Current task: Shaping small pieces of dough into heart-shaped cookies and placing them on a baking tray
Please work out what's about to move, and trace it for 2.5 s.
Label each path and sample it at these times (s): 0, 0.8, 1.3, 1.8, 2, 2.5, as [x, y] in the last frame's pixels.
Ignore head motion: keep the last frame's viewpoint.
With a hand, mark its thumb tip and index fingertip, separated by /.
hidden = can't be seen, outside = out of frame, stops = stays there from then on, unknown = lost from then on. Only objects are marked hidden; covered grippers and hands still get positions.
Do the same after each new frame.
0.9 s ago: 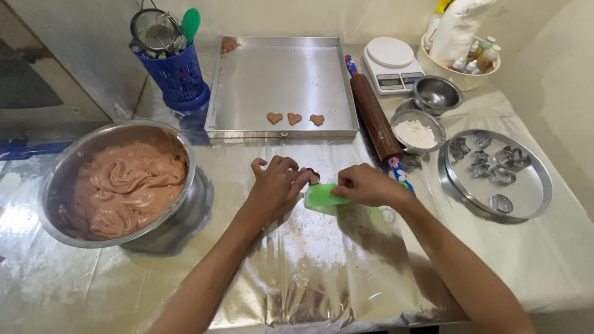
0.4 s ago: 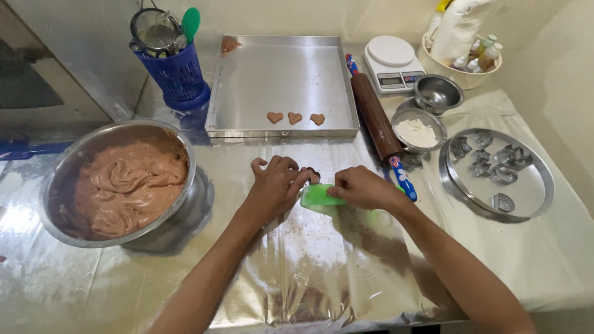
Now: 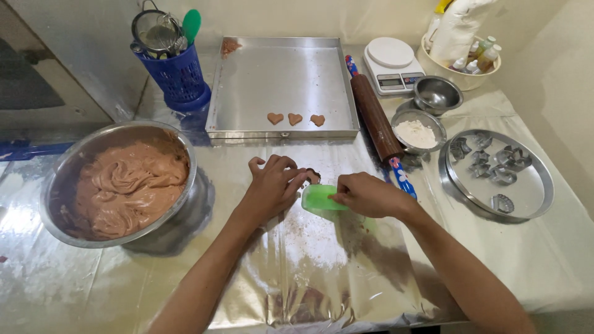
green plastic spatula: [330, 198] [300, 148] [276, 143] [269, 144] [268, 147] [276, 163]
left hand: [305, 174]/[303, 180] [275, 177]/[280, 171] [261, 182]/[265, 171] [256, 133]/[259, 128] [261, 132]/[261, 130] [271, 152]/[268, 151]
right hand: [336, 198]/[346, 202] [309, 147]/[303, 151] [291, 157]/[289, 159] [292, 159]/[283, 161] [290, 163]/[279, 166] [334, 159]/[324, 149]

